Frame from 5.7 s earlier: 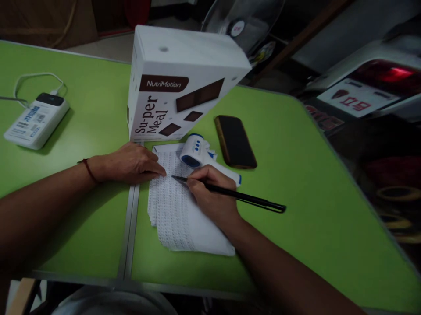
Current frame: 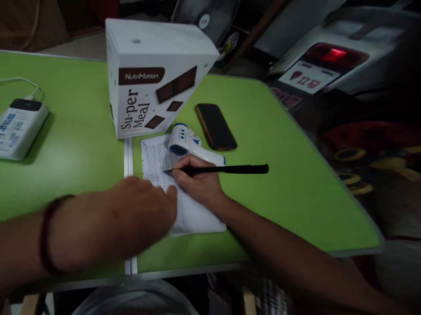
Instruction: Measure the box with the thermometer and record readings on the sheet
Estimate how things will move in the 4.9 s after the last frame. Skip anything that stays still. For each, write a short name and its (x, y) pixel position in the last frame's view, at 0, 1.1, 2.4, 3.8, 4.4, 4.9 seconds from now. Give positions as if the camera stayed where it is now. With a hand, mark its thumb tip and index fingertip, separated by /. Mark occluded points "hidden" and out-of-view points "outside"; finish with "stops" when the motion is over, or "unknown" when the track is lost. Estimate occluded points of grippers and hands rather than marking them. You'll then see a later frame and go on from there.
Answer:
black pen: (216, 170) (215, 171) (213, 172) (216, 173) (217, 175) (169, 199)
left hand: (155, 210)/(165, 189) (172, 291)/(197, 228) (167, 290)/(197, 228) (164, 292)/(198, 229) (168, 289)/(197, 227) (164, 129)/(132, 73)
right hand: (175, 171)/(175, 173) (176, 173)/(176, 175) (173, 175)/(174, 177) (175, 176)/(176, 179) (174, 174)/(172, 178) (184, 155)/(180, 138)

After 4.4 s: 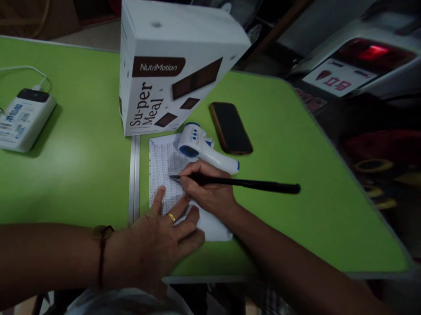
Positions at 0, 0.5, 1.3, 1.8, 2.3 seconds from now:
black pen: (235, 182) (178, 204) stops
white and blue infrared thermometer: (203, 150) (197, 147) (240, 157) (226, 150) (222, 152)
white NutriMotion Super Meal box: (174, 71) (174, 71) (187, 103) (195, 107) (195, 106)
left hand: (167, 292)/(202, 232) (183, 128)/(153, 59) (157, 125)/(141, 112) (165, 140)/(152, 113) (164, 142)/(152, 113)
right hand: (182, 176)/(179, 180) (194, 156)/(191, 138) (201, 184)/(206, 172) (206, 178)/(194, 169) (207, 182)/(193, 175)

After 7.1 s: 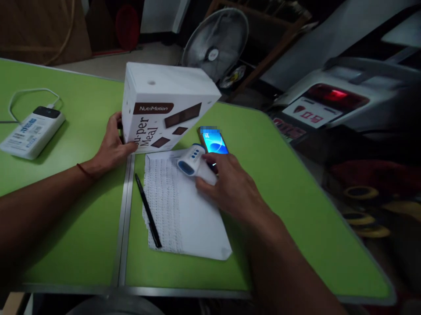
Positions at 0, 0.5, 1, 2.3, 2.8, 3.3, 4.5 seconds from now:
black pen: (148, 211) (148, 211) (207, 169) (206, 192) (210, 188) (208, 185) (203, 188)
white and blue infrared thermometer: (199, 168) (190, 165) stops
left hand: (139, 146)/(127, 115) (140, 147)/(120, 110) (160, 202)/(172, 181) (169, 255)/(177, 226) (167, 272)/(189, 238) (168, 292)/(190, 243) (167, 290)/(191, 241)
right hand: (192, 178)/(195, 160) (150, 208)/(146, 200) (201, 177)/(195, 156) (172, 180)/(169, 176) (171, 178)/(171, 180) (169, 181)/(170, 186) (166, 183)/(168, 188)

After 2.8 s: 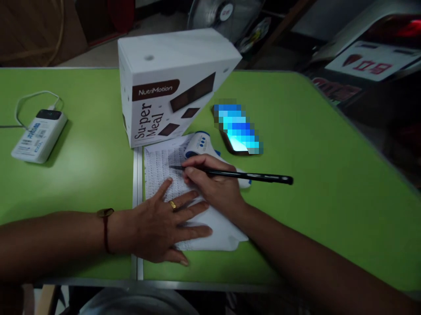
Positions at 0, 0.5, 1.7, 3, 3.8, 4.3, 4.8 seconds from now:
black pen: (232, 174) (228, 172) (223, 176) (228, 175) (226, 175) (220, 176) (221, 176)
left hand: (187, 266)/(209, 231) (190, 286)/(211, 236) stops
right hand: (183, 168)/(183, 170) (182, 172)/(183, 177) (179, 174)/(181, 179) (183, 172)/(185, 177) (181, 171)/(182, 177) stops

